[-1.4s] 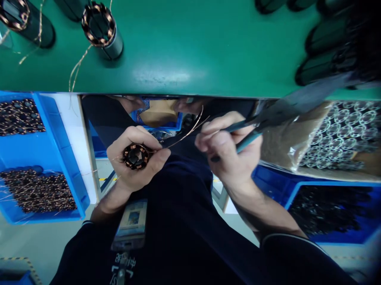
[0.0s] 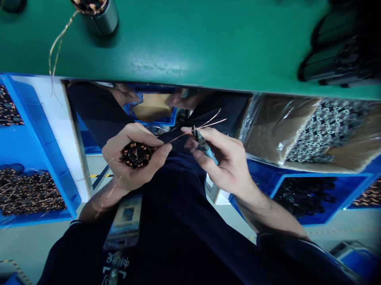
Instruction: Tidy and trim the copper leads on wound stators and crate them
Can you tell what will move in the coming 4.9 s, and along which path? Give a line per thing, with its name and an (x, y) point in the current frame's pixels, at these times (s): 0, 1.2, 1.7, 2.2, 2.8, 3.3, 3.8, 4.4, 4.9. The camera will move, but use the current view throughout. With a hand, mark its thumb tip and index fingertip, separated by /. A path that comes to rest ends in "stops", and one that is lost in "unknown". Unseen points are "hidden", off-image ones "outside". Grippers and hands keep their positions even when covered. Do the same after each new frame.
blue-handled wire cutters: (202, 144) hidden hidden hidden (160, 156) (215, 110) (222, 118) (235, 131) (247, 108)
copper-wound stator: (136, 154) (53, 181) (32, 171) (26, 187) hidden hidden hidden hidden hidden
copper-wound stator: (97, 11) hidden hidden hidden (66, 11) (180, 120) (163, 159) (152, 155) (137, 159)
left hand: (181, 152)/(165, 147) (65, 184)/(54, 185) (31, 163)/(35, 168) (29, 179)/(23, 181) (68, 22)/(62, 16) (179, 141)/(174, 126) (177, 178)/(166, 141) (182, 155)/(173, 142) (177, 141)/(163, 148)

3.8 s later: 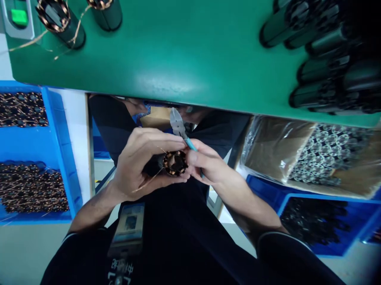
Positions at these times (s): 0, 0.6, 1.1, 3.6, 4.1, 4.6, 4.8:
blue-handled wire cutters: (227, 132) (237, 143) (246, 126) hidden (160, 168) (163, 171) (166, 168)
copper-wound stator: (175, 162) (165, 158) (153, 160) (56, 181) (48, 166) stops
copper-wound stator: (106, 11) (106, 11) (106, 11) (106, 11) (106, 11) (102, 9) (166, 48)
left hand: (185, 181)/(179, 147) (190, 162)/(183, 150) (187, 149)/(174, 153) (65, 172)/(55, 175) (37, 114)/(40, 105) (146, 29)/(112, 32) (158, 65)/(158, 66)

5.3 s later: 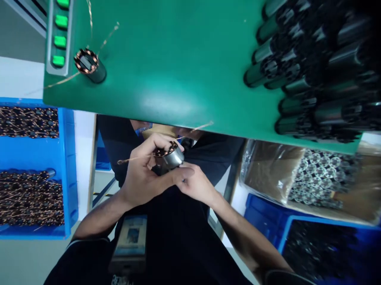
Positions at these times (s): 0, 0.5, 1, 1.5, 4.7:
blue-handled wire cutters: (187, 177) (238, 163) (243, 149) (205, 172) hidden
copper-wound stator: (170, 157) (173, 167) (162, 169) (156, 167) (54, 183)
left hand: (188, 168)/(173, 158) (196, 178)/(188, 153) (189, 165)/(182, 163) (179, 163)/(174, 163) (63, 175)/(61, 172)
right hand: (169, 174)/(165, 170) (196, 163)/(190, 160) (208, 152)/(206, 153) (198, 177)/(187, 158) unknown

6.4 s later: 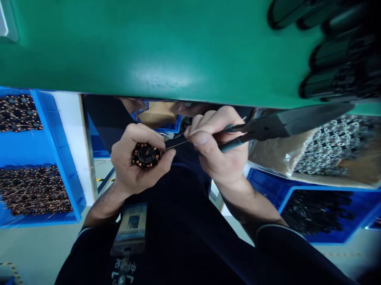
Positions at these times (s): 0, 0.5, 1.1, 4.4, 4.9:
blue-handled wire cutters: (259, 129) (248, 134) (218, 145) hidden hidden
copper-wound stator: (146, 154) (136, 155) (144, 154) hidden hidden
left hand: (183, 153)/(165, 147) (176, 141)/(166, 145) (179, 147)/(172, 147) (64, 172)/(69, 168) (75, 170)/(80, 174)
right hand: (194, 137)/(196, 140) (203, 149)/(194, 129) (206, 152)/(193, 129) unknown

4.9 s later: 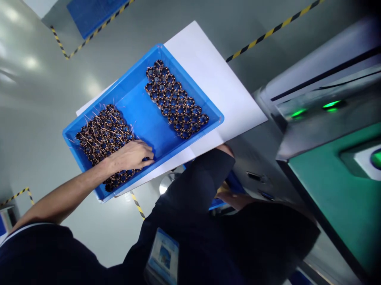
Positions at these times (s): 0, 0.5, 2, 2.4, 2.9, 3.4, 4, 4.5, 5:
left hand: (154, 161)/(149, 163) (157, 159)/(160, 159) (151, 69)/(152, 67) (156, 70)/(150, 66) (155, 71)/(150, 64) (150, 92)/(147, 87) (155, 90)/(159, 81) (154, 90)/(158, 80) (141, 108)/(153, 93)

